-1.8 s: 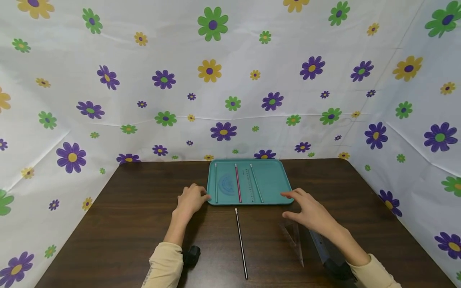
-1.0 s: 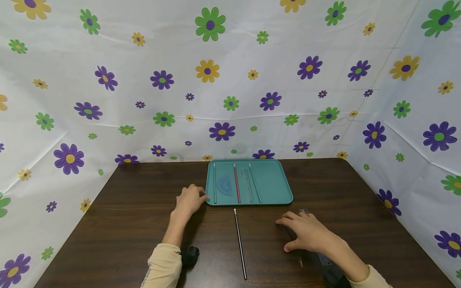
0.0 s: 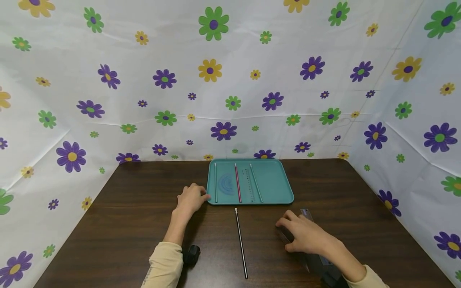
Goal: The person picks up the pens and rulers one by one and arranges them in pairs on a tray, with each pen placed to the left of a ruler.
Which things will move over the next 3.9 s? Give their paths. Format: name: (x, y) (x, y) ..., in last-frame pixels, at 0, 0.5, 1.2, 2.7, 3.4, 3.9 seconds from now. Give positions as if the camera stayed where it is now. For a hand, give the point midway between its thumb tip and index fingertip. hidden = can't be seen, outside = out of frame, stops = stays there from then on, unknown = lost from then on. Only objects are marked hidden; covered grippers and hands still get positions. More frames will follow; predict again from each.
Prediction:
clear triangular set square: (290, 235) (289, 234) (288, 232) (278, 199) (270, 188) (268, 184)
right hand: (284, 241) (285, 238) (283, 233) (274, 198) (268, 186) (266, 182)

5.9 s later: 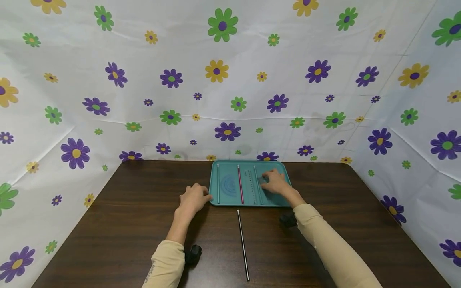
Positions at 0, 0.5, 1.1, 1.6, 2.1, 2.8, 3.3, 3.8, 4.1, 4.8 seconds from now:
black pencil: (243, 245) (243, 245) (243, 245) (243, 245) (243, 245) (243, 244) (244, 244) (250, 237) (251, 230) (263, 210)
right hand: (265, 180) (267, 179) (260, 186) (247, 197) (240, 209) (238, 222) (240, 222) (241, 214) (244, 207) (259, 192)

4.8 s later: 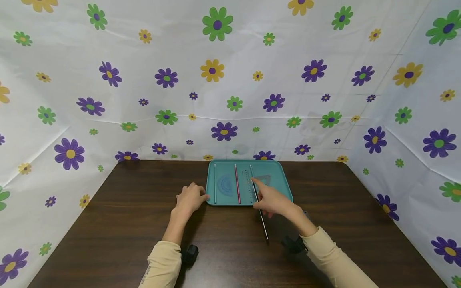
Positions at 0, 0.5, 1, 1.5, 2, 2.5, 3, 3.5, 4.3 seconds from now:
black pencil: (259, 210) (269, 197) (274, 188) stops
right hand: (256, 192) (268, 183) (274, 178) (276, 175) (275, 175) (274, 177) (276, 179) (283, 187) (297, 201)

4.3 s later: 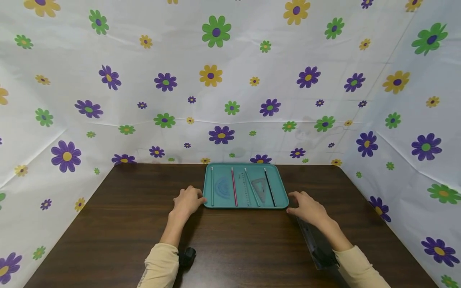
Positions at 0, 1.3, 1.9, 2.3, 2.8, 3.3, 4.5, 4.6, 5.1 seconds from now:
clear straight ruler: (310, 242) (309, 243) (309, 245) (311, 247) (311, 247) (309, 245) (295, 221) (293, 219) (287, 203)
right hand: (293, 204) (301, 225) (303, 229) (302, 230) (301, 230) (299, 224) (288, 200) (286, 197) (281, 185)

